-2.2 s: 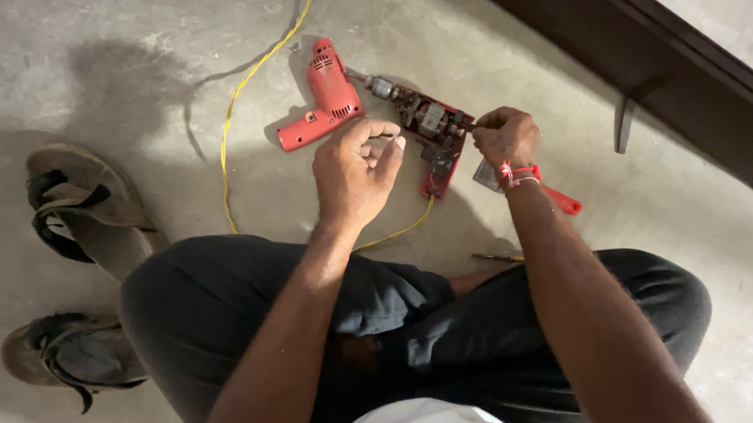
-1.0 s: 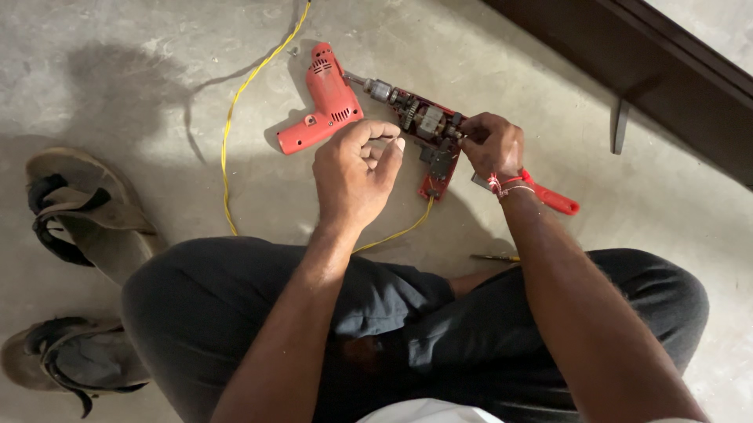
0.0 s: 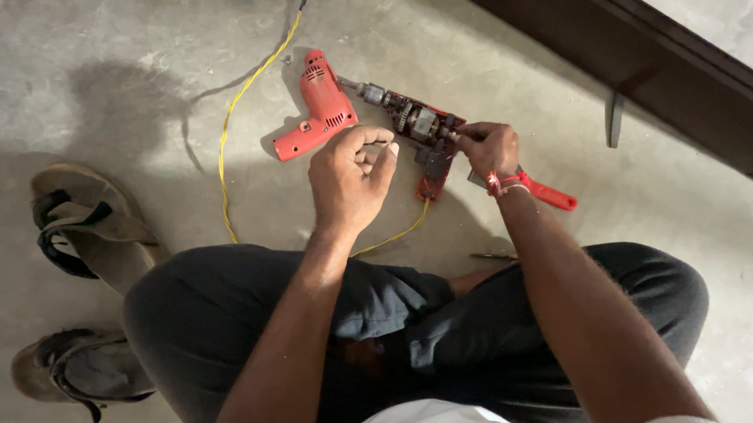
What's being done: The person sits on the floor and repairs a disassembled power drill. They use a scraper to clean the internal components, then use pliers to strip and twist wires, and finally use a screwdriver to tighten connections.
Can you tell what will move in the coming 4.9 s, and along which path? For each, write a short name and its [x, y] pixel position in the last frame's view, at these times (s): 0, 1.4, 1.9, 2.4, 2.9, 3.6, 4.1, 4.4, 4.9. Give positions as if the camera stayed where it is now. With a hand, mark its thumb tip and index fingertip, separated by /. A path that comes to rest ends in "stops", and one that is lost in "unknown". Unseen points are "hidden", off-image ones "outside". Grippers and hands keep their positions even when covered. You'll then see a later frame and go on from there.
left hand: [392, 145]/[386, 136] [391, 146]/[390, 141] [433, 177]/[412, 173] [437, 176]/[425, 174] [431, 181]/[418, 176] [441, 176]/[426, 174] [437, 181]/[429, 180] [434, 186]/[418, 189] [424, 229]/[423, 223]
right hand: [460, 137]/[461, 129] [469, 154]/[470, 146] [442, 182]/[440, 155] [440, 178]/[448, 164] [453, 168]/[452, 158] [448, 174]/[452, 175] [446, 178]/[451, 177] [445, 177]/[453, 175] [457, 164]/[458, 162]

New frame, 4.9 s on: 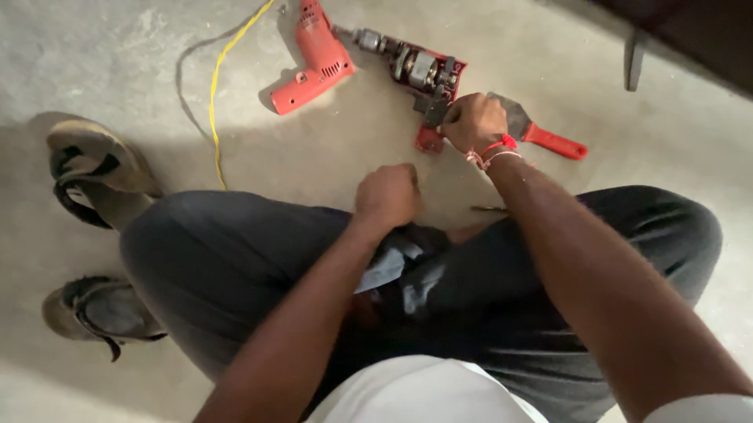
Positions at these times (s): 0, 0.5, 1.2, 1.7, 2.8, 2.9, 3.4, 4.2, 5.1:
yellow twisted wire: [213, 118] [238, 135] [220, 126] hidden [217, 127] [207, 91] [230, 114] [246, 91] [248, 107]
blue-handled pliers: hidden hidden outside outside outside outside [516, 113] [440, 183] [430, 177]
left hand: [411, 187]/[411, 182] [408, 133]/[406, 121] [367, 116]/[367, 110] unknown
right hand: [446, 123]/[448, 122] [432, 125]/[423, 108] outside outside outside outside [528, 74]/[524, 63] [486, 68]/[478, 73] [451, 188]/[444, 164]

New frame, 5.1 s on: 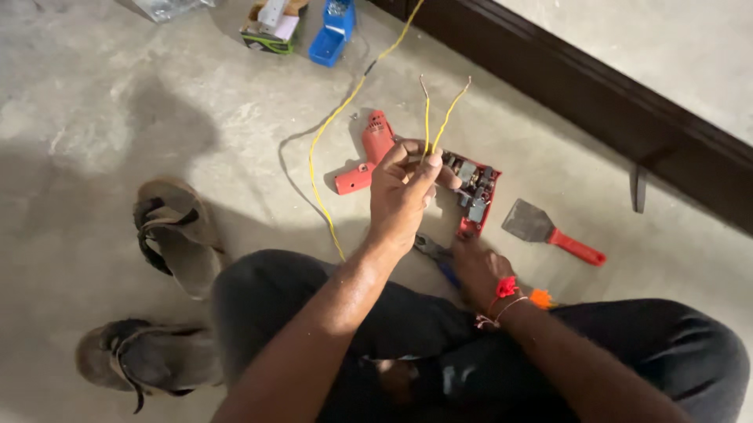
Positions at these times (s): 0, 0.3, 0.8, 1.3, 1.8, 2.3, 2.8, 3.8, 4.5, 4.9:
yellow twisted wire: [313, 176] [306, 185] [292, 178] [289, 176] [289, 178] [287, 180] [286, 181] [287, 177] [284, 181] [282, 180]
blue-handled pliers: [442, 258] [445, 250] [465, 201] [449, 198] [452, 195] [449, 196] [446, 196] [442, 197] [474, 195] [460, 188]
left hand: [438, 155]/[440, 154] [430, 150]/[432, 150] [423, 152]/[423, 151] [426, 158]/[428, 160] [428, 164]/[429, 163] [427, 166]/[426, 164] [426, 168]/[424, 167] [446, 176]/[427, 171] [418, 159]/[420, 162] [422, 165]/[422, 168]
right hand: [462, 271]/[457, 248] [452, 272]/[464, 254] [460, 262]/[434, 212] [434, 259]/[428, 212] [439, 260]/[429, 209] [433, 264]/[429, 224] [434, 264]/[423, 219] [428, 241]/[426, 240] [452, 245]/[435, 219] [440, 245]/[432, 197]

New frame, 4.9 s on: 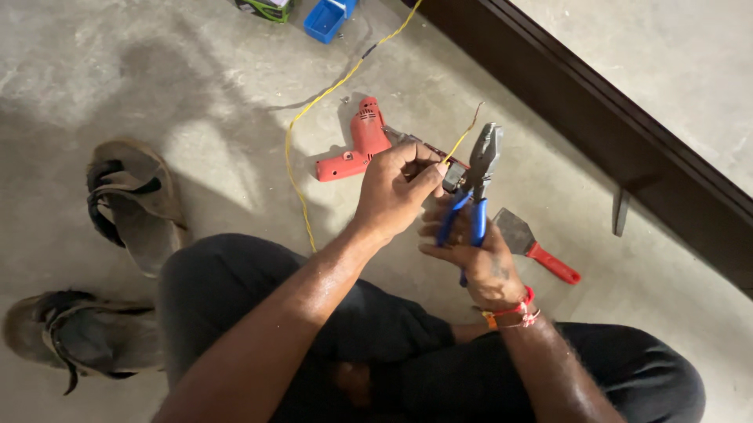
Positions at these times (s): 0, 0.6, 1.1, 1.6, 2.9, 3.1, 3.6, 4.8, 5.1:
blue-handled pliers: [474, 195] [457, 206] [459, 204] [453, 205] [464, 204] [465, 205] [494, 196] [460, 207] [460, 208]
left hand: [442, 167]/[441, 171] [436, 180]/[432, 186] [449, 193]/[433, 177] [463, 194]/[435, 175] [459, 200]/[438, 182] [468, 201]/[439, 188] [426, 164]/[438, 161] [435, 176]/[420, 151] [437, 178]/[421, 153]
right hand: [449, 253]/[445, 202] [445, 263]/[437, 217] [461, 253]/[447, 234] [442, 267]/[439, 248] [446, 253]/[447, 245] [447, 259]/[445, 243] [471, 244]/[463, 199] [455, 263]/[440, 220] [451, 264]/[437, 222]

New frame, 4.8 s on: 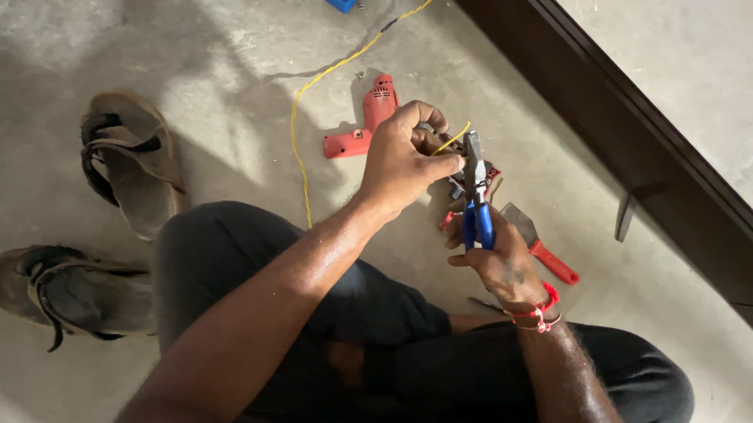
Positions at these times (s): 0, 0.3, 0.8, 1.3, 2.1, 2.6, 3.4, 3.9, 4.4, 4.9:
yellow twisted wire: [294, 141] [295, 142] [294, 142] [295, 140] [323, 136] [320, 135] [310, 137] [307, 139] [307, 138] [313, 139]
blue-handled pliers: [476, 195] [476, 196] [477, 194] [476, 194] [493, 218] [489, 209] [486, 198] [487, 193] [501, 218] [513, 197]
left hand: [458, 160]/[444, 132] [459, 162]/[446, 133] [458, 161]/[444, 133] [459, 161]/[446, 137] [462, 209]/[470, 164] [463, 195]/[459, 157] [471, 165]/[453, 147] [484, 190]/[463, 154] [492, 190]/[451, 192] [449, 145]/[456, 146]
right hand: [465, 253]/[454, 206] [460, 254]/[450, 208] [456, 257]/[450, 208] [469, 247]/[459, 217] [500, 216]/[512, 177] [494, 224]/[492, 193] [467, 255]/[454, 209] [478, 243]/[469, 209] [458, 266]/[449, 221] [475, 254]/[477, 195]

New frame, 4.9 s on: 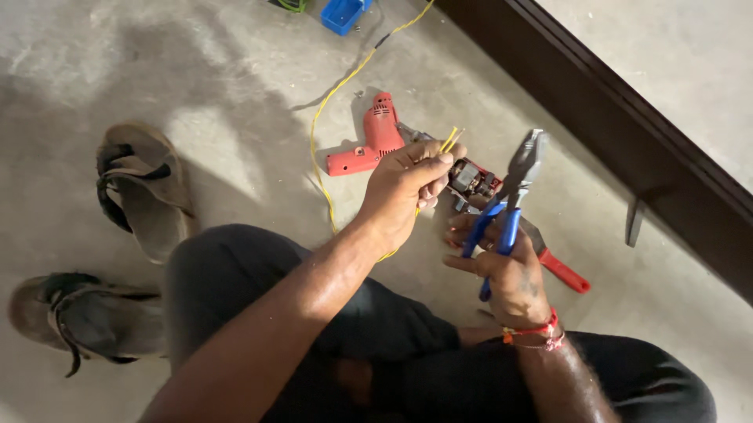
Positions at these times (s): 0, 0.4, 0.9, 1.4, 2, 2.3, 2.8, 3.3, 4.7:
blue-handled pliers: [511, 202] [499, 204] [475, 205] [475, 203] [481, 203] [500, 217] [500, 223] [500, 221] [485, 223]
left hand: [444, 154]/[452, 154] [453, 160]/[457, 151] [460, 166]/[457, 157] [465, 171]/[460, 160] [467, 173]/[462, 167] [471, 209]/[473, 205] [468, 216]/[474, 210] [470, 215]/[476, 209] [466, 194]/[461, 187]
right hand: [476, 260]/[476, 201] [466, 263]/[470, 208] [454, 273]/[447, 220] [460, 272]/[448, 217] [460, 254]/[458, 222] [507, 227]/[516, 182] [507, 228]/[525, 184] [503, 221]/[524, 180] [458, 255]/[458, 227]

